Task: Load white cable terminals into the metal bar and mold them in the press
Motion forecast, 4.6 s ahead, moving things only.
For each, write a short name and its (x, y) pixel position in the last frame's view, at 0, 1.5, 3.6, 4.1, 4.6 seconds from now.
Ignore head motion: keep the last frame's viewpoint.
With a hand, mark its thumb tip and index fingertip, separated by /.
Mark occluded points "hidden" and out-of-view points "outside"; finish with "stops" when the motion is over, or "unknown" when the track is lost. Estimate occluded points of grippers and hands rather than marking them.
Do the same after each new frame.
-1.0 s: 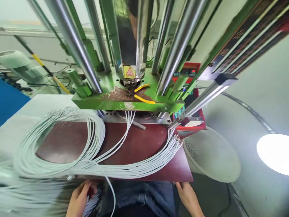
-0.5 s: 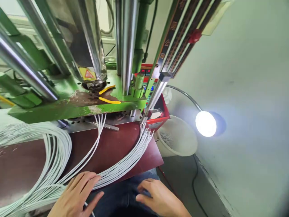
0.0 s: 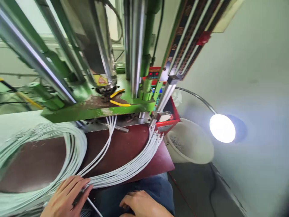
bunch of white cables with bare metal terminals: hidden hidden (153, 149) (153, 161) (155, 174)
left hand: (87, 190)/(90, 186) (96, 185)/(97, 179) unknown
right hand: outside/(118, 212) outside/(110, 216) (158, 150)/(148, 151) (156, 158)/(146, 153) (149, 153)/(140, 162)

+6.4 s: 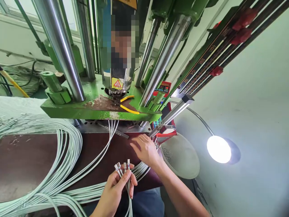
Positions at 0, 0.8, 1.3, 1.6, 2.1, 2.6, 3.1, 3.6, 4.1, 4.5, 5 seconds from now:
flat metal bar: (120, 133) (147, 151) (145, 158) (144, 159) (141, 161) (146, 162) (144, 162) (149, 159) (146, 164) (148, 163) (150, 164)
bunch of white cables with bare metal terminals: (128, 188) (138, 192) (149, 199) (148, 199) (148, 201) (151, 203) (150, 202) (152, 203) (152, 203) (155, 203) (156, 203)
left hand: (133, 171)/(134, 169) (147, 171)/(144, 182) (157, 176)/(150, 198) (157, 178)/(148, 198) (156, 180)/(152, 196) (155, 179)/(148, 192) (157, 178)/(151, 191) (149, 173)/(147, 186) (151, 174)/(148, 188) (150, 172)/(149, 187) (149, 172)/(142, 190)
right hand: (131, 144)/(132, 142) (147, 159)/(145, 163) (145, 160)/(138, 154) (144, 164)/(136, 157) (143, 165)/(136, 157) (148, 166)/(139, 159) (146, 167)/(137, 160) (150, 164)/(141, 155) (148, 168)/(138, 160) (149, 171)/(139, 160) (150, 174)/(138, 162)

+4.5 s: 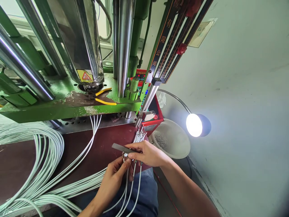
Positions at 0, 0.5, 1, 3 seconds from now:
flat metal bar: (126, 150) (127, 150) (125, 149) (106, 134)
bunch of white cables with bare metal terminals: (132, 183) (133, 182) (130, 183) (109, 149)
bunch of white cables with molded ends: (94, 135) (94, 135) (94, 135) (88, 132)
left hand: (130, 158)/(130, 171) (128, 157)/(124, 175) (126, 155)/(121, 173) (91, 124)/(96, 126)
right hand: (130, 157)/(121, 150) (131, 159)/(120, 151) (130, 160)/(119, 156) (104, 104)/(103, 108)

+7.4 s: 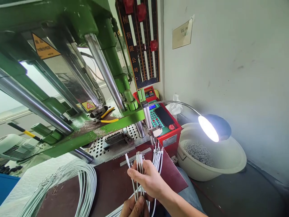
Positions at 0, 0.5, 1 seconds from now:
right hand: (128, 172)/(134, 179) (135, 163)/(128, 165) (133, 155)/(132, 154)

